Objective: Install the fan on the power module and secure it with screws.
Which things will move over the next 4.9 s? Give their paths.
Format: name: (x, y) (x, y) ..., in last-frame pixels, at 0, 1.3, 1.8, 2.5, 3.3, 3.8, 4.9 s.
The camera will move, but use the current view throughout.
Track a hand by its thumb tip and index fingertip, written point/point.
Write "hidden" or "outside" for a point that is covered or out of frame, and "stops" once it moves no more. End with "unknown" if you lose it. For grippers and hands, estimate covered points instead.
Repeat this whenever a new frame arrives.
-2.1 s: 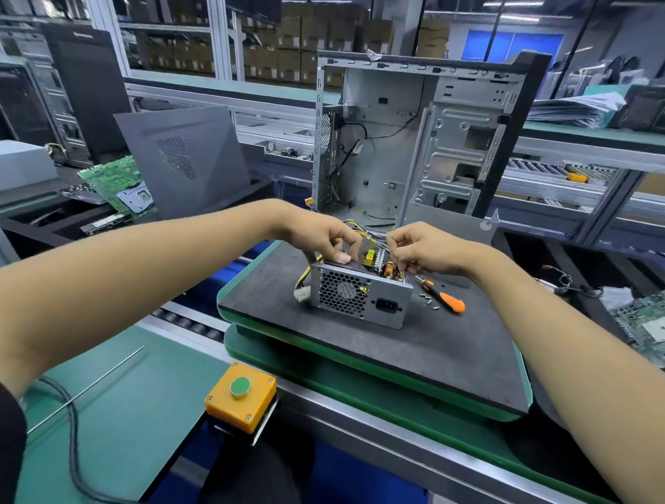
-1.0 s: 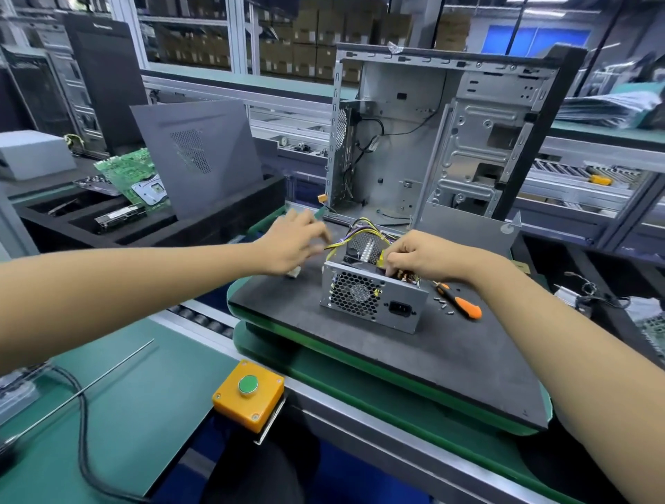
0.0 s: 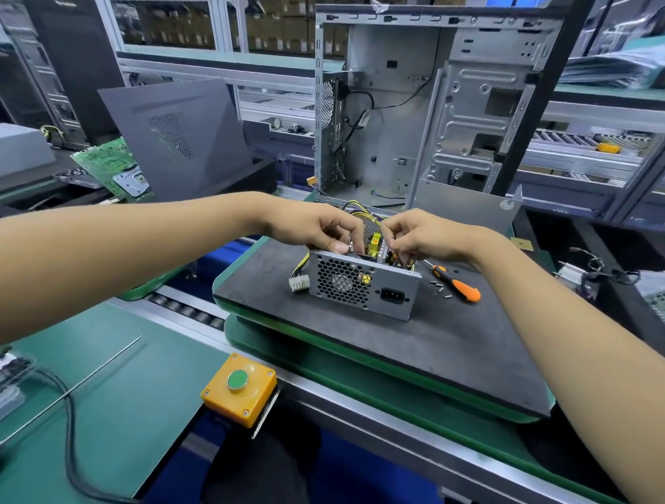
open metal power supply with fan: (365, 274) (348, 274) (350, 276) (348, 279) (349, 279) (348, 280) (339, 280)
left hand: (345, 251)/(355, 254) (354, 247)/(342, 256) (373, 243)/(366, 227) (388, 256)/(384, 257) (388, 268)/(386, 267) (392, 262)/(382, 271) (366, 301)/(362, 296)
right hand: (396, 253)/(396, 251) (380, 247)/(383, 250) (394, 233)/(380, 229) (385, 221)/(380, 219) (390, 224)/(382, 221) (393, 224)/(386, 221) (396, 226)/(386, 221)

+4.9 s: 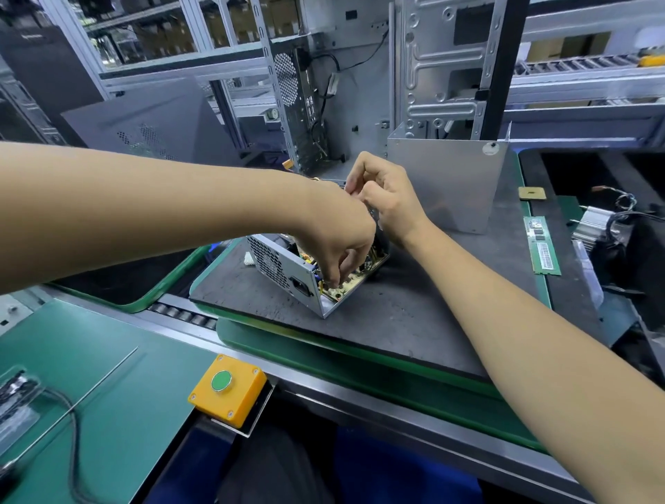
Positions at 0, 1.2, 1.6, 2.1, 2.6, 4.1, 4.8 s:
left hand: (340, 284)/(335, 279) (338, 287)/(340, 278) (339, 285)/(340, 279) (334, 291)/(336, 281) (336, 283)/(338, 280) (284, 256)/(278, 251) (324, 258)/(304, 245)
right hand: (364, 196)/(350, 193) (368, 181)/(346, 191) (366, 186)/(347, 191) (365, 184)/(346, 191) (365, 185)/(347, 191) (377, 168)/(364, 166) (428, 231)/(450, 235)

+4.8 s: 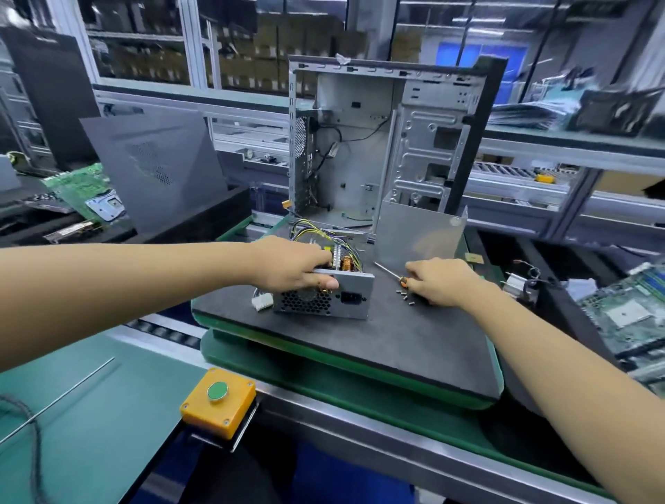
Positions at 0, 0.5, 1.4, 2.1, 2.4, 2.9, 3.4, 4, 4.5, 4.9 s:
open metal power supply with fan: (325, 285) (324, 285) (324, 285) (324, 285) (324, 285) (324, 285) (324, 285) (324, 285) (323, 285) (339, 288)
orange and black screwdriver: (407, 284) (434, 274) (444, 270) (420, 241) (410, 240) (398, 238) (395, 242) (404, 246) (403, 264) (417, 287)
small metal screw: hidden hidden hidden (363, 224) (357, 224) (348, 214) (346, 215) (349, 210) (353, 230) (364, 249)
left hand: (337, 284)/(313, 272) (395, 276)/(397, 271) (406, 278)/(405, 276) (353, 226)/(354, 225) (348, 221)/(350, 222) (341, 217)/(345, 217) (340, 215)/(347, 215) (349, 201)/(350, 198) (311, 269)/(310, 276) (340, 270)/(328, 282)
right hand: (405, 276)/(421, 281) (431, 272)/(450, 278) (441, 270)/(458, 273) (436, 246)/(435, 248) (424, 244)/(427, 245) (413, 238)/(420, 242) (409, 242)/(416, 245) (417, 246)/(422, 252) (417, 264)/(422, 270) (431, 281)/(436, 289)

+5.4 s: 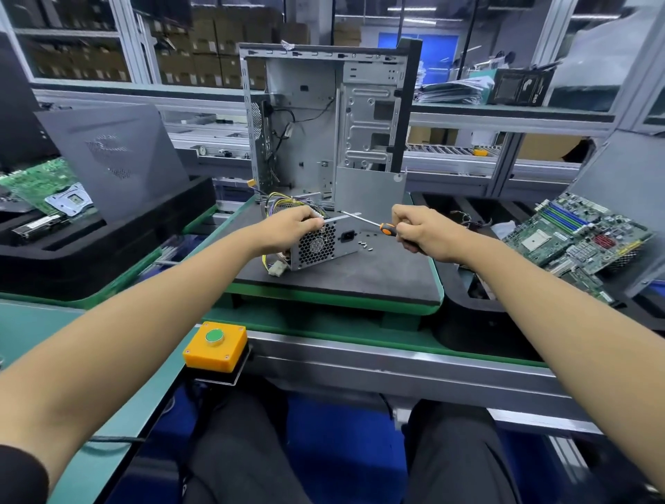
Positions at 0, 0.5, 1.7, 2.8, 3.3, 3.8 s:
orange and black screwdriver: (388, 229) (384, 239) (381, 240) (372, 251) (374, 240) (374, 243)
small metal screw: (342, 212) (340, 225) stops
left hand: (321, 219)/(320, 227) (313, 216)/(314, 229) (320, 214)/(318, 226) (332, 223)/(325, 220) (331, 230)/(327, 220) (331, 231)/(325, 222)
right hand: (398, 228)/(405, 233) (392, 237)/(398, 243) (394, 236)/(397, 243) (376, 249)/(373, 262) (380, 240)/(384, 249) (382, 239)/(387, 255)

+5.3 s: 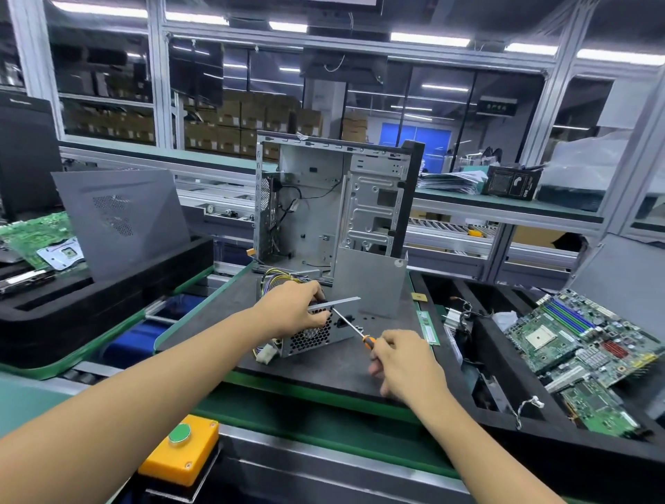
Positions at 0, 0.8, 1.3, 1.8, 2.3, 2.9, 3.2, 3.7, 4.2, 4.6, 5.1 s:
orange and black screwdriver: (370, 342) (364, 344) (365, 342) (367, 352) (370, 341) (374, 340) (374, 339) (372, 339) (372, 336) (370, 331) (365, 328)
left hand: (326, 313)/(320, 301) (327, 312)/(319, 300) (327, 312)/(319, 301) (327, 312)/(318, 300) (340, 325)/(339, 299) (343, 313)/(337, 314) (342, 315)/(336, 314) (344, 312)/(339, 314) (345, 311)/(340, 312) stops
right hand: (379, 343)/(379, 359) (362, 349)/(377, 351) (367, 344)/(374, 350) (363, 356)/(364, 358) (371, 343)/(380, 340) (378, 366)/(380, 337) (377, 348)/(391, 348) (381, 359)/(388, 345) (379, 339)/(390, 347) (378, 337)/(389, 334) (387, 351)/(381, 327)

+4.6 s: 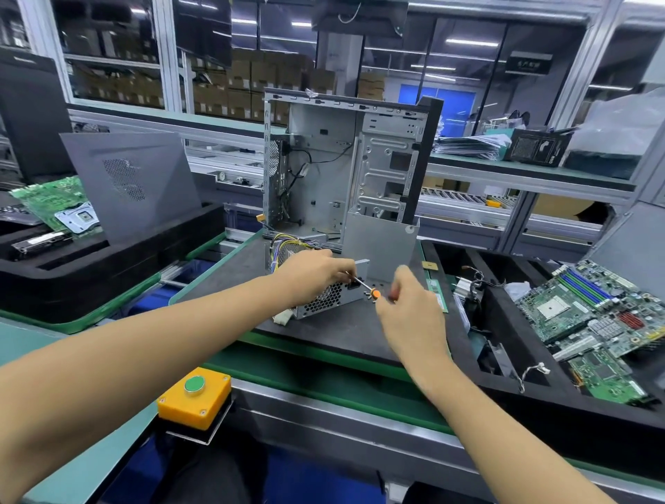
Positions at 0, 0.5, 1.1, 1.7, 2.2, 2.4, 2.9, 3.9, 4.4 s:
left hand: (349, 275)/(350, 275) (351, 273)/(351, 273) (347, 271)/(344, 265) (347, 276)/(343, 267) (338, 284)/(345, 267) (340, 280)/(344, 259) (340, 279)/(339, 269) (330, 262)/(339, 266) (335, 261)/(343, 263)
right hand: (385, 301)/(395, 298) (393, 316)/(387, 292) (377, 303)/(389, 298) (386, 304)/(382, 311) (381, 310)/(394, 307) (381, 299)/(389, 312) (379, 308)/(389, 310) (381, 307)/(393, 308) (387, 311)/(399, 310)

